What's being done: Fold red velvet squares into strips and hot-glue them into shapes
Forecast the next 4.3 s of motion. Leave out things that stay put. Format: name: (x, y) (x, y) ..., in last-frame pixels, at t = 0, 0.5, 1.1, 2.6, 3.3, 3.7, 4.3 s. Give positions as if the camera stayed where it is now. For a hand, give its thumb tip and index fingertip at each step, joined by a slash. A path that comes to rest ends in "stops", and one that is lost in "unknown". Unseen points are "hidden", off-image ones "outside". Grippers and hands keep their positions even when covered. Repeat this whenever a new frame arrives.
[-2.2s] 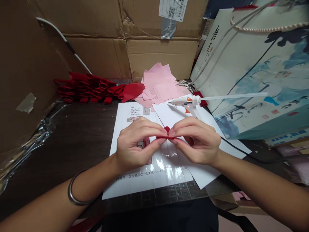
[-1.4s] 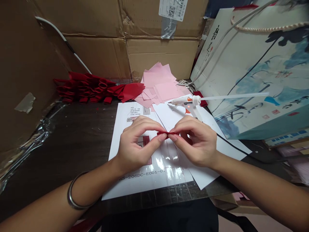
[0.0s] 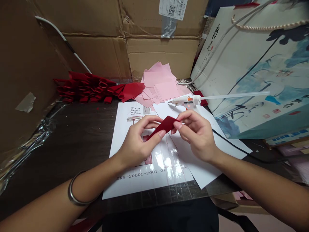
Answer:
folded red velvet strip: (164, 126) (162, 123) (165, 117) (165, 121) (166, 121) (162, 116) (161, 118)
left hand: (164, 132)/(165, 123) (163, 127)/(158, 122) (156, 118)/(157, 122) (153, 118)/(156, 120) (154, 118)/(158, 121) (149, 115)/(153, 117) (151, 116)/(153, 116)
right hand: (175, 125)/(178, 125) (174, 116)/(175, 121) (177, 112)/(177, 115) unknown

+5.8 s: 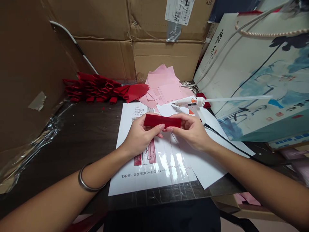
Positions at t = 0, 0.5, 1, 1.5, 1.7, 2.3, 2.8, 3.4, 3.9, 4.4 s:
folded red velvet strip: (163, 122) (164, 119) (165, 117) (164, 115) (164, 115) (164, 119) (164, 117) (166, 114) (166, 114) (164, 121)
left hand: (167, 125)/(162, 120) (164, 123)/(161, 121) (157, 116)/(155, 113) (149, 113)/(151, 109) (152, 112)/(151, 108) (158, 115)/(157, 117) (156, 111)/(155, 113) (154, 111)/(155, 111) (154, 113)/(154, 113) (158, 116)/(158, 117)
right hand: (167, 128)/(166, 121) (169, 126)/(170, 120) (171, 124)/(171, 122) (172, 122)/(172, 123) (171, 123)/(171, 123) (172, 120)/(171, 124) (174, 117)/(169, 122) (177, 117)/(171, 115) (177, 117)/(171, 116) (174, 117)/(182, 128)

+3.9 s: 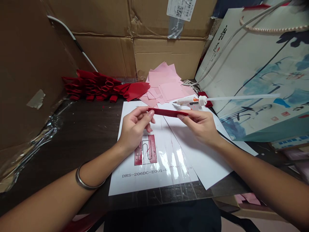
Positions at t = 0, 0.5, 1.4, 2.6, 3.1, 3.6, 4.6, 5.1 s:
folded red velvet strip: (167, 113) (166, 120) (164, 127) (166, 118) (167, 121) (166, 122) (163, 130) (162, 137)
left hand: (155, 112)/(155, 112) (159, 114)/(159, 116) (165, 124)/(165, 127) (161, 118)/(160, 115) (160, 118)/(159, 119) (160, 119)/(159, 118) (171, 109)/(174, 109) unknown
right hand: (179, 116)/(172, 115) (176, 116)/(183, 128) (172, 124)/(170, 125) (177, 115)/(179, 116) (175, 116)/(180, 121) (175, 118)/(177, 124) (173, 128)/(180, 130) (179, 136)/(187, 141)

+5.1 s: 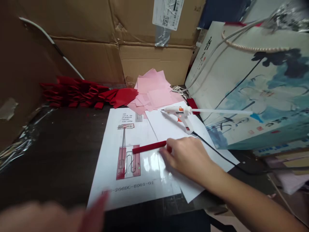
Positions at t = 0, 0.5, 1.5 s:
folded red velvet strip: (150, 147) (150, 140) (150, 140)
white hot glue gun: (180, 112) (180, 112) (185, 102)
right hand: (167, 145)/(175, 150) (185, 123)/(200, 122) (181, 111)/(181, 113)

